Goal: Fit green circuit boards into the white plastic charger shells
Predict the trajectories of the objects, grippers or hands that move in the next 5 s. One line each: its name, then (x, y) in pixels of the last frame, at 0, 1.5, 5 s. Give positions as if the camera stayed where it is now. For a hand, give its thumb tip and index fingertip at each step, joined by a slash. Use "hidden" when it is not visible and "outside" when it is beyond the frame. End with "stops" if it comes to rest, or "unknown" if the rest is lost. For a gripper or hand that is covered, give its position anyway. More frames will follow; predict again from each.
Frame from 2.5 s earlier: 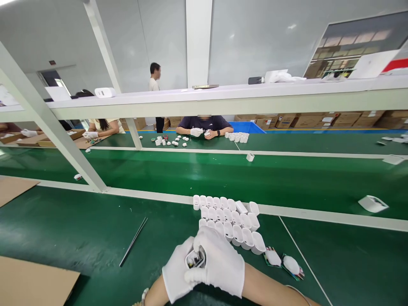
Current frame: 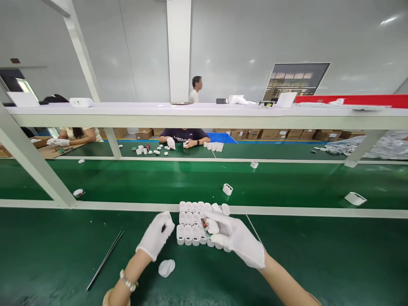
white charger shell: (167, 226) (177, 242) (198, 194)
green circuit board with white pad: (210, 226) (186, 258) hidden
left hand: (168, 220)/(169, 227) (182, 261)/(181, 235) (172, 244)/(174, 233)
right hand: (208, 235)/(200, 211) (184, 270)/(186, 261) (151, 191)/(153, 189)

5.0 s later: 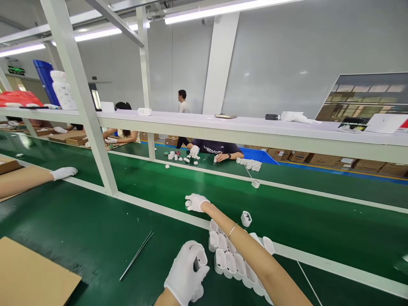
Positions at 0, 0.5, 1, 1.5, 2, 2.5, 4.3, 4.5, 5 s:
white charger shell: (200, 257) (195, 251) (190, 265) (192, 275) (196, 275) (197, 278) (200, 293) (196, 296) (193, 290)
green circuit board with white pad: hidden (197, 205) (222, 252) (211, 272) (208, 274) (207, 276) (204, 291) (200, 292) (200, 288)
left hand: (201, 265)/(204, 253) (198, 260)/(192, 235) (198, 260)/(193, 254) (194, 265)/(191, 235) (194, 259)/(192, 238) (195, 263)/(194, 243) unknown
right hand: (183, 199)/(185, 198) (191, 198)/(193, 199) (210, 256)/(208, 241) (207, 289)/(204, 279) (205, 294)/(205, 286) (201, 296)/(206, 296) (199, 295)/(187, 282) (201, 298)/(189, 296) (204, 281)/(191, 267)

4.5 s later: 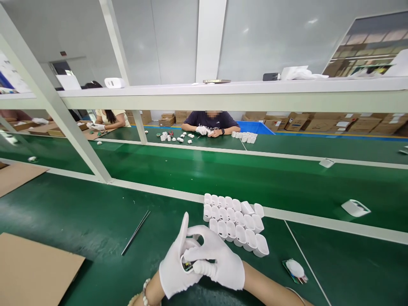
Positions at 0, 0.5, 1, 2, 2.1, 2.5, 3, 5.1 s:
white charger shell: (189, 263) (188, 258) (197, 258) (202, 265) (202, 266) (201, 264) (203, 261) (289, 192)
green circuit board with white pad: (187, 264) (187, 259) (196, 261) (200, 269) (200, 269) (198, 267) (199, 263) hidden
green circuit board with white pad: (295, 270) (295, 270) (295, 270) (295, 270) (295, 270) (295, 270) (295, 270) (309, 282)
white charger shell: (207, 212) (207, 212) (207, 212) (207, 212) (207, 212) (207, 212) (207, 212) (199, 225)
left hand: (202, 261)/(184, 213) (203, 260)/(189, 216) (207, 266)/(198, 220) (213, 279)/(198, 221) (212, 276)/(197, 220) (213, 277)/(195, 219) (212, 270)/(195, 217) (199, 226)/(201, 220)
right hand: (191, 267)/(181, 265) (194, 252)/(182, 241) (200, 248)/(200, 251) (197, 257)/(199, 252) (198, 262)/(201, 256) (199, 256)/(197, 254) (199, 250)/(199, 263) (311, 294)/(289, 254)

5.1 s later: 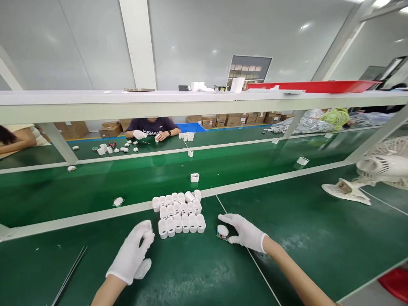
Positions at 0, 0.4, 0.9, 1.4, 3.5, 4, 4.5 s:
green circuit board with white pad: (222, 232) (206, 232) (157, 246) (155, 256) (148, 284) (154, 287) (150, 279)
white charger shell: (147, 232) (152, 248) (133, 257) (136, 260) (128, 282) (139, 284) (137, 277)
left hand: (148, 233)/(151, 226) (158, 256)/(156, 236) (134, 250)/(150, 249) (137, 255)/(153, 251) unknown
right hand: (232, 239)/(218, 219) (203, 239)/(197, 223) (155, 261)/(154, 238) (156, 267)/(160, 269) (145, 278)/(141, 273) (152, 279)/(148, 283) (147, 275)/(150, 262)

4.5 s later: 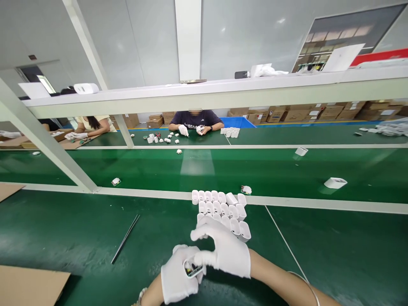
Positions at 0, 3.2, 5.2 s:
white charger shell: (193, 267) (292, 179) (292, 179)
white charger shell: (195, 196) (182, 231) (198, 271)
green circuit board with white pad: (246, 190) (205, 223) (196, 267)
right hand: (190, 262)/(191, 251) (205, 231)/(199, 209) (192, 270)/(185, 261)

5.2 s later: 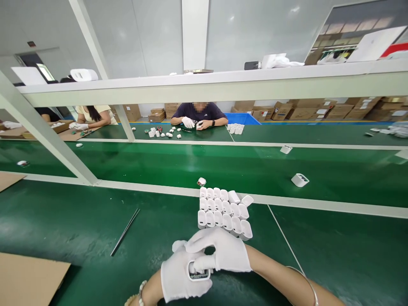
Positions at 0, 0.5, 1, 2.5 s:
white charger shell: (199, 270) (202, 279) (198, 262) (221, 174)
green circuit board with white pad: (199, 273) (202, 284) (198, 262) hidden
right hand: (192, 269)/(185, 258) (199, 276)/(186, 264) (196, 280)/(204, 261) (239, 167)/(238, 165)

